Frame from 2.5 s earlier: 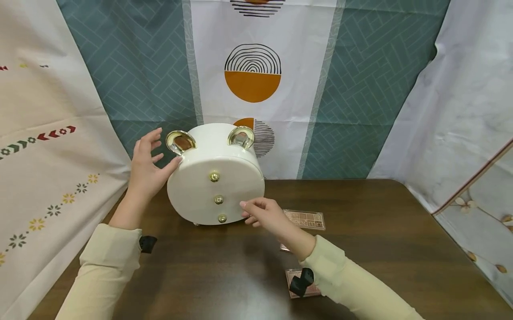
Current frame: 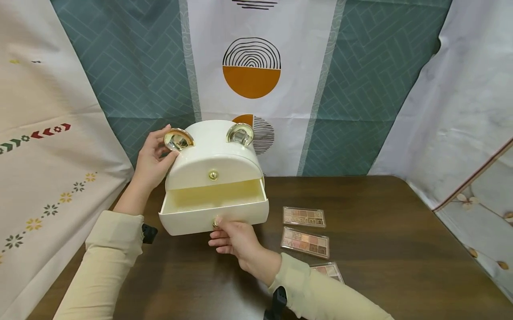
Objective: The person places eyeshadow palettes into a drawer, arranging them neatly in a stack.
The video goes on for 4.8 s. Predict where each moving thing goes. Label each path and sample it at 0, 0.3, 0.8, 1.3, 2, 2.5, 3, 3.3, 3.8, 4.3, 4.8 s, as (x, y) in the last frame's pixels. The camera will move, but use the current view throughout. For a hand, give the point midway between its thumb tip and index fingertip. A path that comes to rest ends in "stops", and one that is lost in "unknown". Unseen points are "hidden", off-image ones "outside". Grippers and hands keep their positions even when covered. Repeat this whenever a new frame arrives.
cream organizer drawer with gold knob: (215, 214) (215, 223) (214, 235) (215, 240) stops
pink and brown eyeshadow palette: (322, 274) (322, 274) (322, 274) (322, 274) (322, 274) (313, 278) (313, 277) (312, 277) (315, 283) (314, 280) (309, 246)
right hand: (210, 224) (209, 234) (209, 249) (211, 256) (272, 277) (297, 283) (305, 281) (306, 279) (312, 288) (315, 285) (307, 248)

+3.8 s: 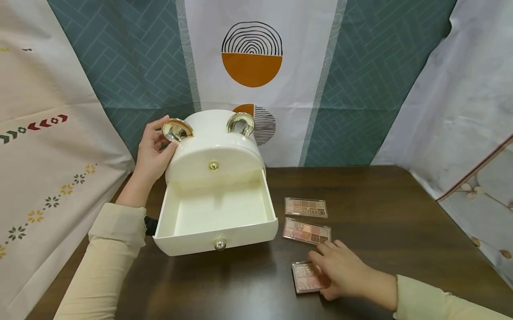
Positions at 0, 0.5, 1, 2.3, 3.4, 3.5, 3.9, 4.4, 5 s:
pink and brown eyeshadow palette: (317, 276) (317, 272) (312, 238) (216, 205) (219, 218) stops
right hand: (314, 279) (317, 277) (309, 240) (214, 209) (208, 216) (208, 211) (240, 204) (307, 218) (323, 238)

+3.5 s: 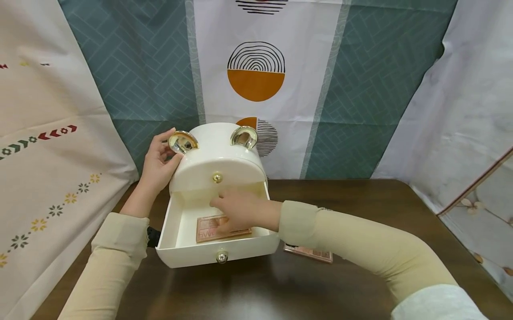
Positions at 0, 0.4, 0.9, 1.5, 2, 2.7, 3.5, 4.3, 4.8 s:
rosy pink eyeshadow palette: (309, 251) (309, 251) (309, 251) (309, 251) (311, 244) (312, 241) (313, 233) (317, 193) (273, 182)
right hand: (213, 220) (245, 212) (310, 227) (324, 248) (324, 252) (328, 241) (330, 230) (343, 192) (298, 177)

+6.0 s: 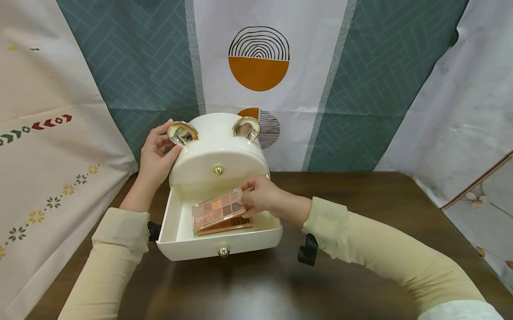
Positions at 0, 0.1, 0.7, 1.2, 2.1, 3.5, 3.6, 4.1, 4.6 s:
rosy pink eyeshadow palette: (219, 209) (220, 208) (222, 214) (222, 216) stops
right hand: (235, 197) (236, 198) (240, 203) (235, 212) (253, 193) (320, 217) (320, 217) (322, 213) (326, 208)

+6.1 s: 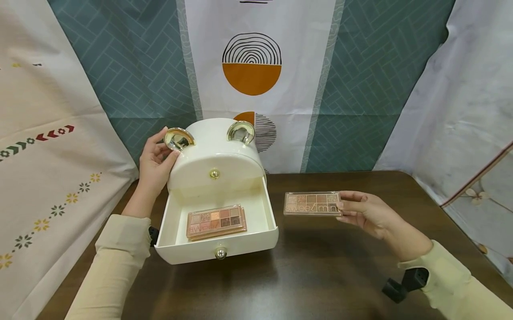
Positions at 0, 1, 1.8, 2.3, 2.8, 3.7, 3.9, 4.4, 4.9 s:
beige and tan eyeshadow palette: (313, 204) (251, 198) (216, 206) (214, 209) (215, 216) stops
right hand: (334, 200) (275, 190) (235, 195) (232, 199) (230, 205) (236, 216) (234, 243) (224, 259) (215, 255)

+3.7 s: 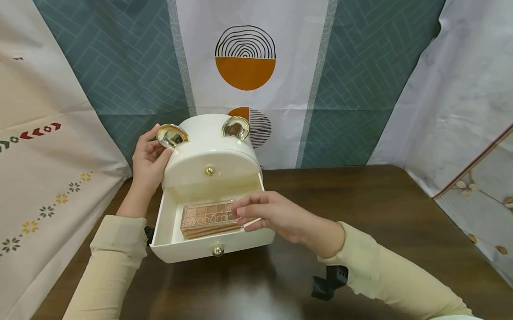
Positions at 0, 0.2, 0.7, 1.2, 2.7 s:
cream organizer drawer with gold knob: (216, 241) (216, 241) (216, 241) (215, 242) (213, 192)
right hand: (232, 214) (231, 240) (221, 257) (212, 254) (209, 197)

